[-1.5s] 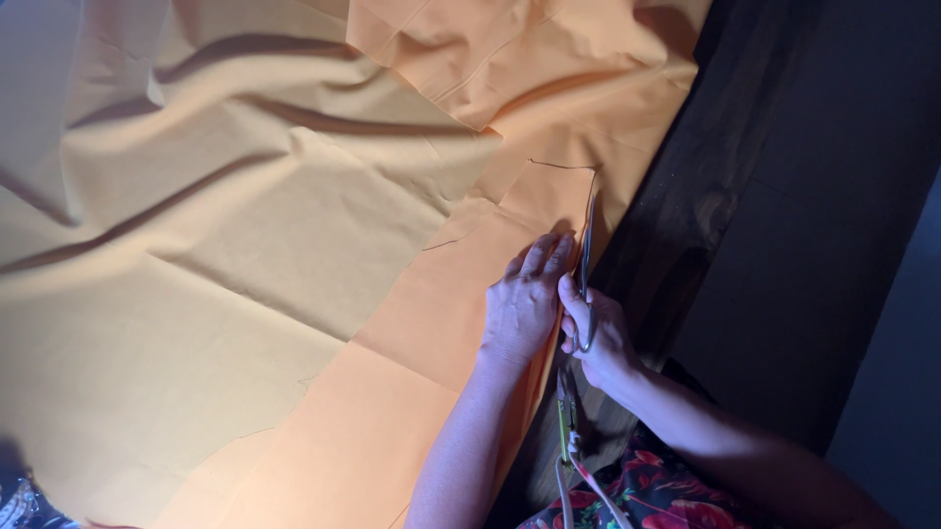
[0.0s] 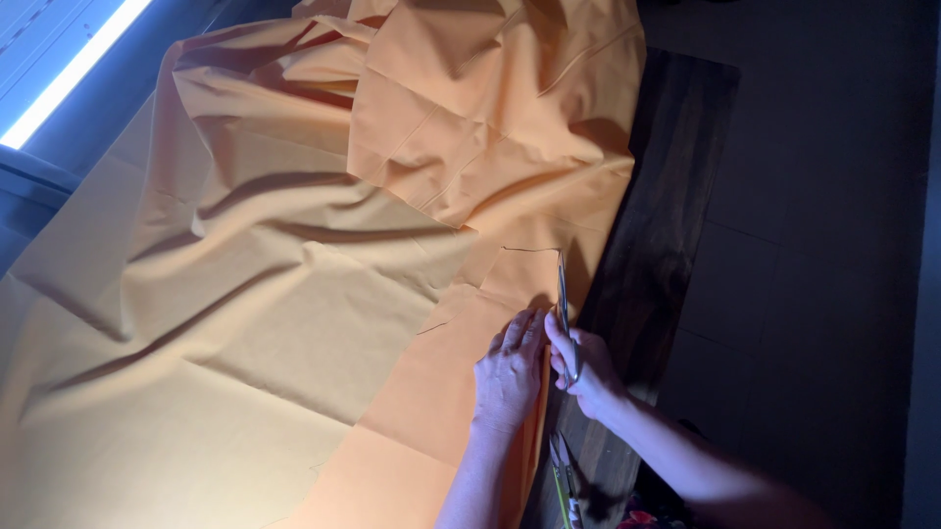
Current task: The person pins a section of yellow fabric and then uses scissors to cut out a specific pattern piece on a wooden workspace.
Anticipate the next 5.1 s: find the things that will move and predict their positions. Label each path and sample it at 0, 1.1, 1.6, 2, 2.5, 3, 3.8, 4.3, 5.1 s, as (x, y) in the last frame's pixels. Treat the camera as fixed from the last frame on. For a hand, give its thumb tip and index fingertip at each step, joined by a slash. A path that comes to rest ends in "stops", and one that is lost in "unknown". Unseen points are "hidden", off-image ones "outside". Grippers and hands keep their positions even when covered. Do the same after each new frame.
metal scissors: (566, 320) (655, 330) (625, 284) (653, 254) (642, 237) (707, 188) (620, 247) (609, 248) (590, 248)
large yellow fabric: (353, 279) (353, 279) (353, 279) (353, 279) (399, 294) (406, 297) (419, 292) (419, 290) (435, 291)
left hand: (542, 345)/(545, 312) (565, 350)/(560, 315) (644, 283)/(640, 282) (639, 280)/(621, 274) (602, 284)/(595, 278) (572, 226)/(562, 223) (564, 261)/(554, 260) (601, 205)/(573, 195) (584, 254)/(505, 268)
right hand: (546, 314)/(553, 350) (643, 370)/(666, 361) (689, 300)/(656, 299) (707, 240)/(682, 273) (675, 219)/(673, 256) (770, 171)/(742, 204) (650, 258)/(643, 262) (632, 255)/(630, 262) (625, 263)/(629, 259)

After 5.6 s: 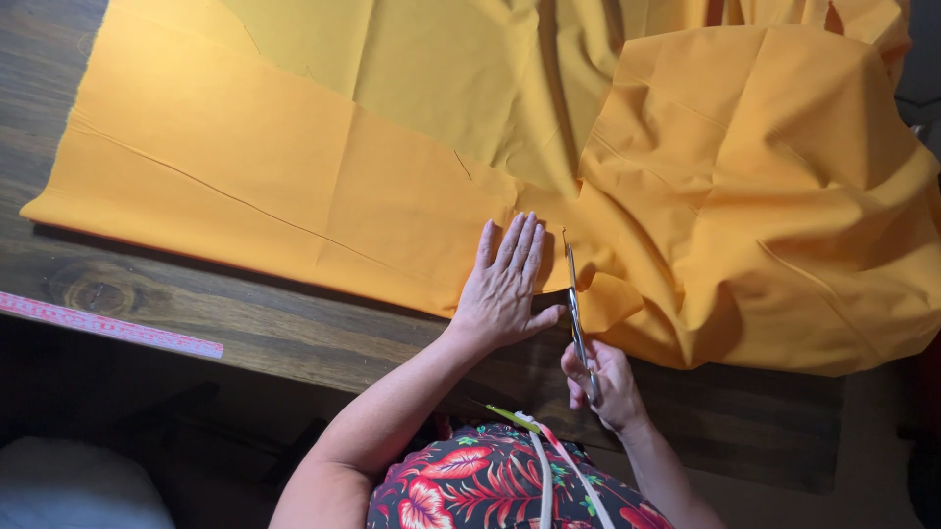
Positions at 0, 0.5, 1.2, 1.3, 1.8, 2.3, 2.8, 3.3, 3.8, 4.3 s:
metal scissors: (578, 326) (575, 313) (576, 304) (575, 299) (580, 301) (582, 278) (578, 280) (581, 278) (578, 257) (587, 261)
left hand: (565, 315)/(541, 230) (554, 306)/(539, 230) (552, 306)/(539, 231) (551, 306)/(539, 231) (550, 305)/(538, 231) (548, 305)/(539, 230) (551, 305)/(539, 231) (542, 299)/(541, 228) (543, 281)/(564, 243) (544, 280)/(565, 243)
right hand: (563, 355)/(564, 360) (559, 342)/(565, 356) (557, 333)/(562, 342) (558, 326)/(561, 335) (561, 326)/(567, 337) (568, 301)/(568, 312) (562, 300)/(570, 320) (569, 300)/(574, 319) (572, 271)/(562, 294) (583, 275)/(582, 299)

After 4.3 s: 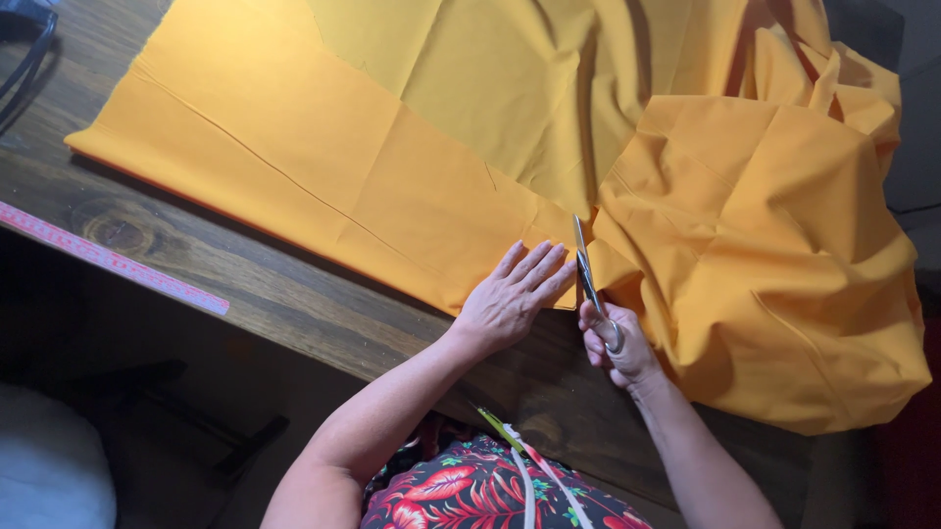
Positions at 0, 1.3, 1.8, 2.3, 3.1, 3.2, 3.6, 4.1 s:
metal scissors: (591, 288) (617, 261) (619, 261) (600, 255) (586, 247) (586, 247) (588, 251) (578, 243)
right hand: (585, 301)/(580, 324) (634, 292)/(638, 297) (644, 300)/(647, 295) (620, 289)/(626, 289) (600, 281)/(605, 285) (598, 279)/(607, 285) (598, 287)/(608, 287) (587, 279)/(592, 276)

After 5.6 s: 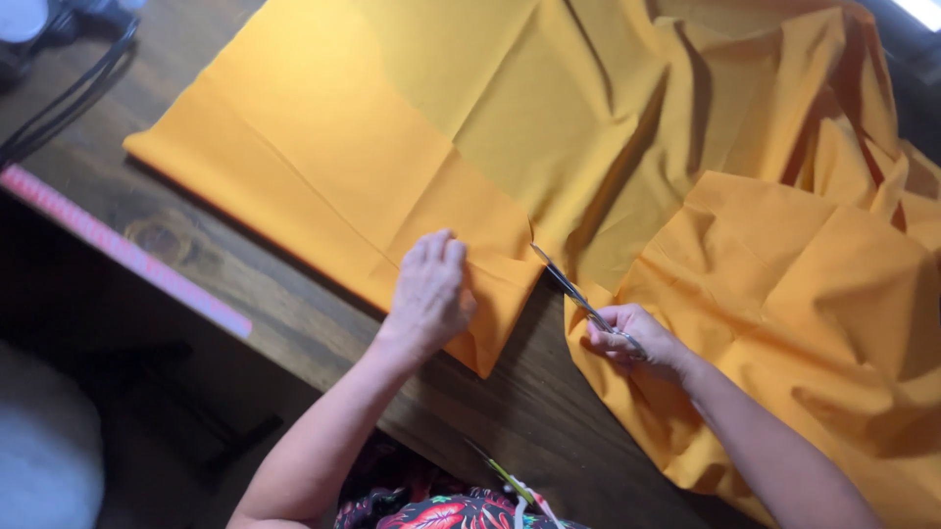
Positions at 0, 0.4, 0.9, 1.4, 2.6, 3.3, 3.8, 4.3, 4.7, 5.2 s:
metal scissors: (585, 304) (570, 302) (576, 295) (579, 300) (551, 285) (545, 273) (572, 255) (569, 247) (558, 237) (556, 234)
large yellow fabric: (573, 200) (554, 187) (551, 186) (551, 186) (551, 186) (551, 186) (547, 171) (508, 141) stops
left hand: (467, 296)/(474, 263) (518, 314)/(506, 246) (523, 317)/(509, 242) (524, 317)/(516, 248) (520, 322)/(513, 245) (519, 321)/(512, 247) (508, 268)/(491, 207) (506, 266)/(488, 206) (478, 221)/(448, 170) (480, 222)/(449, 170)
right hand: (581, 341)/(592, 344) (565, 341)/(571, 341) (569, 332)/(574, 336) (573, 341)/(584, 340) (532, 310)/(545, 324) (519, 294)/(538, 309) (571, 281)/(575, 290) (574, 289)/(583, 281) (563, 276)/(570, 271) (562, 279)/(572, 270)

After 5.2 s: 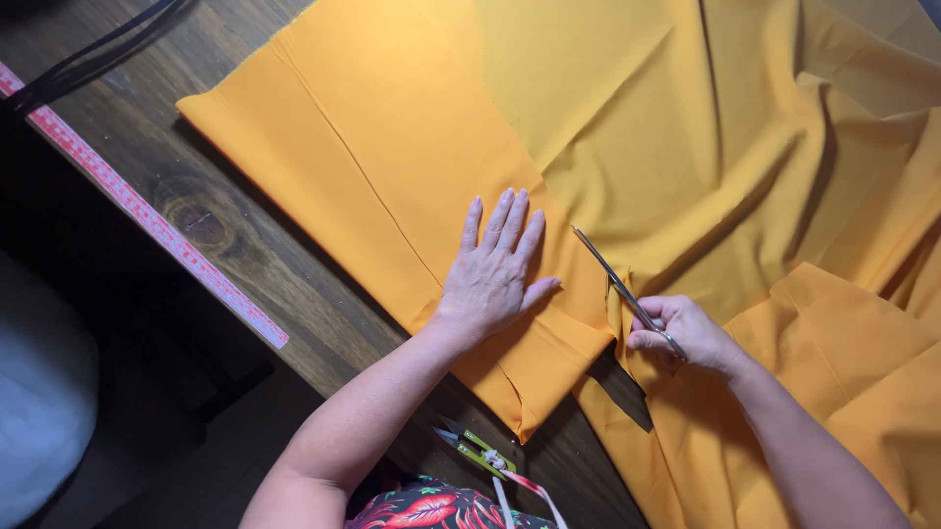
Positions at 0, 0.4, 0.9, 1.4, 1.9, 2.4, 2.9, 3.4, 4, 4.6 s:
metal scissors: (628, 297) (621, 282) (613, 275) (612, 272) (602, 260) (588, 249) (588, 248) (578, 232) (567, 220) (561, 206)
left hand: (562, 282)/(540, 215) (561, 282)/(543, 214) (562, 283)/(535, 208) (562, 282)/(532, 207) (565, 289)/(533, 207) (567, 298)/(532, 207) (506, 207)/(472, 140) (511, 219)/(469, 138) stops
right hand: (624, 348)/(636, 339) (616, 326)/(625, 317) (606, 318)/(616, 309) (602, 315)/(616, 311) (588, 303)/(599, 293) (568, 294)/(584, 285) (577, 292)/(600, 291) (559, 273)/(583, 272) (540, 257)/(568, 258) (548, 246)/(573, 250)

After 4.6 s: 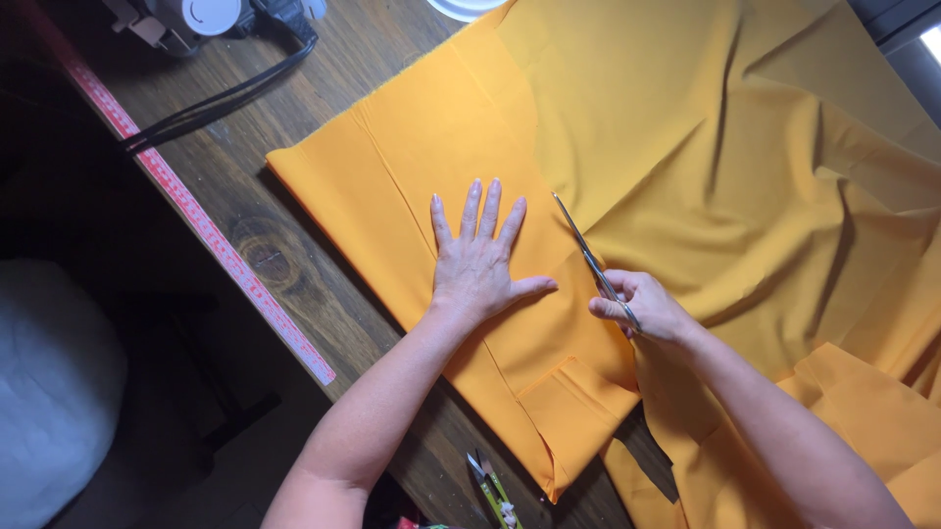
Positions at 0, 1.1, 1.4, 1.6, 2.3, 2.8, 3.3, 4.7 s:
metal scissors: (598, 269) (590, 256) (588, 245) (588, 244) (583, 235) (582, 237) (579, 231) (563, 198)
right hand: (585, 306)/(607, 311) (577, 291)/(597, 292) (576, 280)/(596, 282) (575, 284)/(593, 283) (568, 268)/(582, 267) (566, 278)/(581, 276) (571, 273)/(580, 267) (557, 241)/(570, 236)

